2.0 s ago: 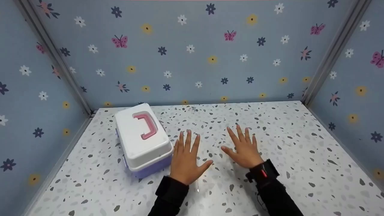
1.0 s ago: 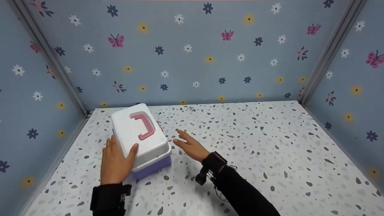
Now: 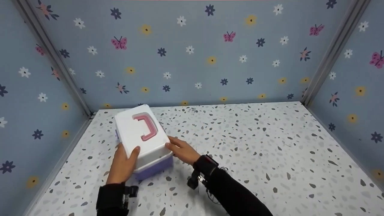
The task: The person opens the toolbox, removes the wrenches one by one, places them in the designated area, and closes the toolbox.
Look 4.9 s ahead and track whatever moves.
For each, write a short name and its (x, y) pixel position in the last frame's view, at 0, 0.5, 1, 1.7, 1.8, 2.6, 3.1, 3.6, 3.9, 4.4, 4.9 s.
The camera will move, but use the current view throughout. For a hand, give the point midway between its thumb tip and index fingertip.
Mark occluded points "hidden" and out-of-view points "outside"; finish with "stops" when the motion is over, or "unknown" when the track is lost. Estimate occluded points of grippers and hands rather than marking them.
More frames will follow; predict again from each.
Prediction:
white and purple toolbox with pink handle: (143, 141) (150, 141) (162, 142) (184, 144) (187, 145) (209, 151) (213, 153) stops
left hand: (128, 141) (135, 140) (146, 140) (166, 141) (169, 142) (190, 147) (193, 149) (194, 149) (214, 157) (224, 165) (224, 165)
right hand: (161, 137) (168, 137) (178, 136) (199, 142) (203, 143) (226, 153) (231, 156) (233, 150) (234, 140) (229, 140) (228, 142)

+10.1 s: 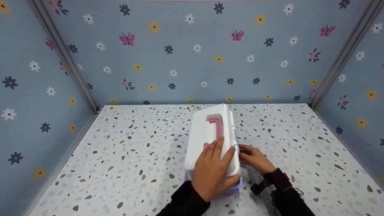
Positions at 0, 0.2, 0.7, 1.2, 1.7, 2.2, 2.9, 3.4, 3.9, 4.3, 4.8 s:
white and purple toolbox with pink handle: (214, 150) (212, 149) (211, 150) (207, 150) (201, 152) (196, 152) (193, 152) stops
left hand: (232, 158) (226, 153) (209, 145) (172, 135) (150, 133) (143, 138) (141, 149) (142, 154) (141, 155) (138, 127) (160, 127)

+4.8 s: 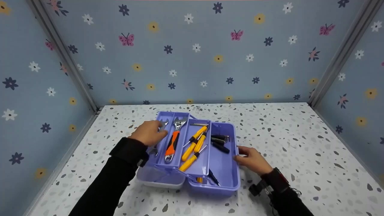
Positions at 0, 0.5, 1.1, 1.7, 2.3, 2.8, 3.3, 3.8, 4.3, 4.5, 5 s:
silver open-ended wrench: (158, 139) (158, 138) (160, 137) (152, 131) (171, 123) (214, 151) (222, 157) (228, 156) (253, 137) (260, 134) (262, 140)
left hand: (160, 127) (155, 137) (157, 139) (151, 130) (168, 124) (208, 152) (216, 161) (209, 156) (157, 133) (148, 133) (142, 138)
right hand: (228, 150) (228, 150) (228, 150) (230, 148) (234, 137) (216, 152) (213, 161) (222, 154) (246, 137) (252, 134) (255, 137)

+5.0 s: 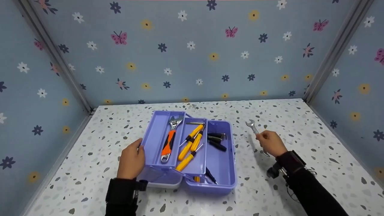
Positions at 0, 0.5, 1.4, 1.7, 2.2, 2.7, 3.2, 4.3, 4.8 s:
silver open-ended wrench: (259, 137) (257, 146) (253, 148) stops
left hand: (137, 139) (137, 139) (137, 139) (138, 139) (137, 139) (137, 139) (137, 139) (167, 123) (169, 141)
right hand: (252, 134) (250, 145) (250, 150) (251, 151) (251, 152) (236, 131) (224, 138) (223, 141) (224, 142)

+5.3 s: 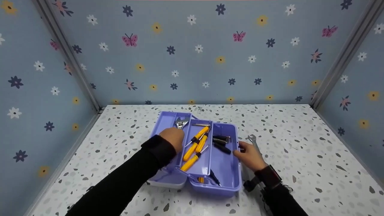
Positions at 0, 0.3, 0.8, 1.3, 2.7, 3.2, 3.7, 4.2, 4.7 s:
adjustable wrench with orange handle: (176, 139) (176, 139) (171, 131) (168, 129) (220, 149) (224, 150) (227, 151) (255, 139) (280, 136)
left hand: (173, 142) (173, 142) (172, 134) (169, 131) (213, 153) (216, 156) (201, 148) (158, 133) (147, 135)
right hand: (228, 144) (228, 144) (228, 144) (228, 143) (214, 144) (215, 147) (221, 143) (248, 133) (271, 129)

